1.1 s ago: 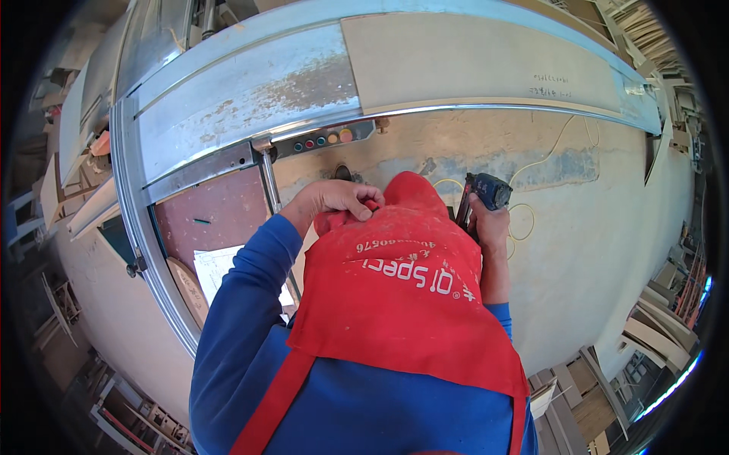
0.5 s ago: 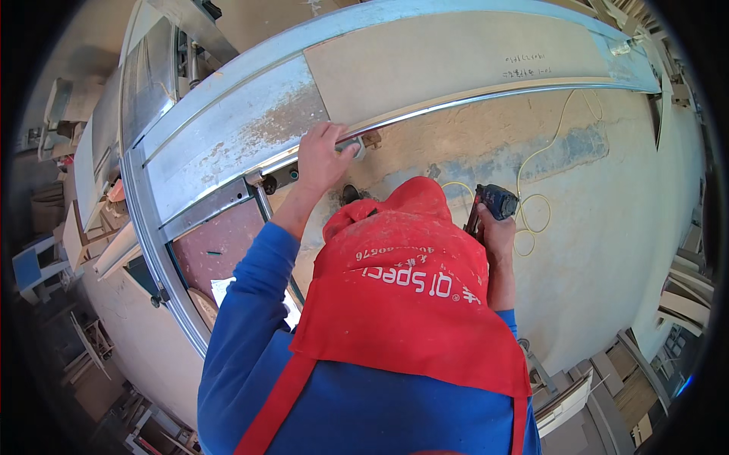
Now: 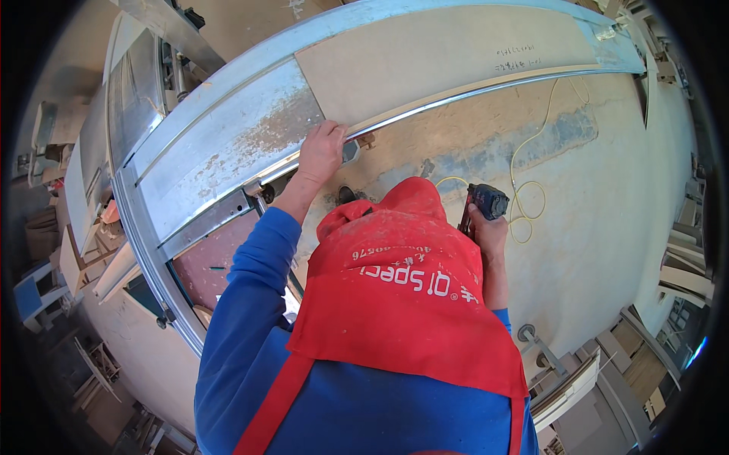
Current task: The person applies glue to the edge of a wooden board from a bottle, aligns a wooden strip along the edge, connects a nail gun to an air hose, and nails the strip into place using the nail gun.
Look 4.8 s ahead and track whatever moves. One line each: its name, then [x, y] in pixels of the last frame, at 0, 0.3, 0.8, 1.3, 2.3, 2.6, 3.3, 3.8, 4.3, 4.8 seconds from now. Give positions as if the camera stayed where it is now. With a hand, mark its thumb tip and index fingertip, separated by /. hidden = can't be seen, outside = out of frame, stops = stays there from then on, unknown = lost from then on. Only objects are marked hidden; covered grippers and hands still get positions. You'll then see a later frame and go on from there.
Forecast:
blue and black nail gun: [484, 204] [470, 200] [414, 173] [385, 166] [409, 180] [437, 179] [513, 190] [567, 199] [594, 161] [612, 154]
wide wooden board: [439, 52] [443, 52] [446, 60] [454, 60] [456, 65] [439, 58] [455, 38] [455, 38] [475, 37] [511, 40]
thin wooden strip: [469, 86] [472, 85] [473, 95] [477, 97] [475, 96] [474, 91] [517, 73] [541, 69] [546, 75] [575, 87]
yellow air hose: [519, 193] [509, 192] [471, 184] [453, 184] [502, 195] [538, 203] [572, 202] [585, 175] [604, 177] [618, 177]
left hand: [344, 141]/[345, 130] [339, 136]/[343, 123] [352, 153]/[351, 145] [357, 154]/[353, 146] [352, 154]/[348, 142] [340, 155]/[342, 142] [385, 80]/[379, 83] [564, 68]/[560, 59] [564, 76]/[564, 68] [588, 82]/[588, 74]
right hand: [471, 206]/[473, 213] [458, 204]/[461, 208] [401, 187]/[405, 196] [372, 179]/[379, 189] [396, 190]/[406, 185] [425, 190]/[433, 186] [505, 191]/[504, 195] [561, 191]/[556, 199] [593, 156]/[589, 163] [610, 149]/[606, 154]

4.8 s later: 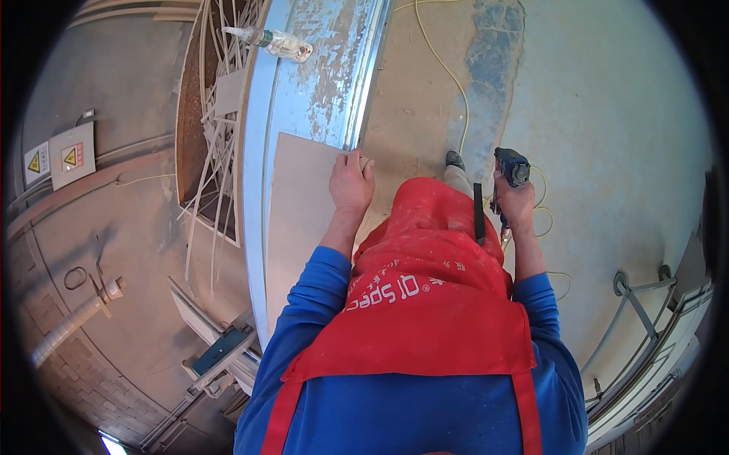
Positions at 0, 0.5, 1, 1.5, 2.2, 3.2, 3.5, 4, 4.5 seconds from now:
blue and black nail gun: [509, 173] [511, 189] [498, 212] [433, 197] [391, 190] [411, 173] [394, 169] [392, 166] [377, 143]
wide wooden board: [302, 233] [302, 236] [300, 239] [298, 236] [299, 235] [297, 251] [300, 256] [300, 258] [297, 261]
thin wooden strip: [355, 237] [355, 244] [341, 243] [347, 247] [355, 244] [333, 286] [338, 272] [339, 281] [329, 284]
yellow air hose: [540, 205] [538, 210] [524, 218] [502, 218] [487, 200] [377, 120] [355, 147] [448, 240] [385, 236]
left hand: [370, 166]/[359, 152] [368, 180]/[356, 157] [392, 270]/[400, 265] [361, 177]/[353, 171] [361, 181]/[357, 174] [367, 180]/[360, 172] [370, 178]/[363, 169] [370, 175]/[368, 167] [370, 189]/[364, 185]
right hand: [497, 175]/[499, 186] [500, 192]/[502, 206] [487, 216]/[493, 225] [428, 209]/[435, 190] [397, 203]/[393, 180] [403, 192]/[414, 186] [391, 182]/[402, 190] [392, 180]/[400, 184] [365, 151]/[372, 137]

